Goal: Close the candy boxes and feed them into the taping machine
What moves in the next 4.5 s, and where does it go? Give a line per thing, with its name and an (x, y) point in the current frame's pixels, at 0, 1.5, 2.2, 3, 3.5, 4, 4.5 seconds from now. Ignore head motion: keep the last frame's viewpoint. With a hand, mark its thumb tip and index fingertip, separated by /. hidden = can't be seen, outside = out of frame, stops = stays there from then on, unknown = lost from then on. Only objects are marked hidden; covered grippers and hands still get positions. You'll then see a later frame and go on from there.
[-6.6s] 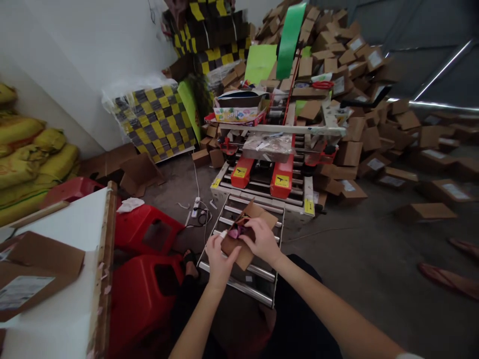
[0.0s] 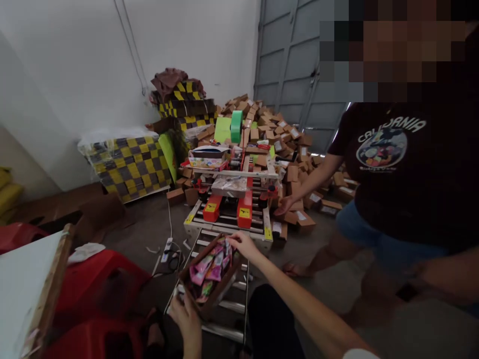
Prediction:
cardboard box of pink candy packets: (211, 272) (220, 259) (232, 208) hidden hidden hidden hidden
left hand: (190, 285)/(184, 277) (206, 286)/(208, 279) outside outside outside outside outside
right hand: (227, 238)/(231, 240) (205, 309)/(212, 258) (219, 254)/(217, 229) (235, 321)/(244, 329) outside outside outside

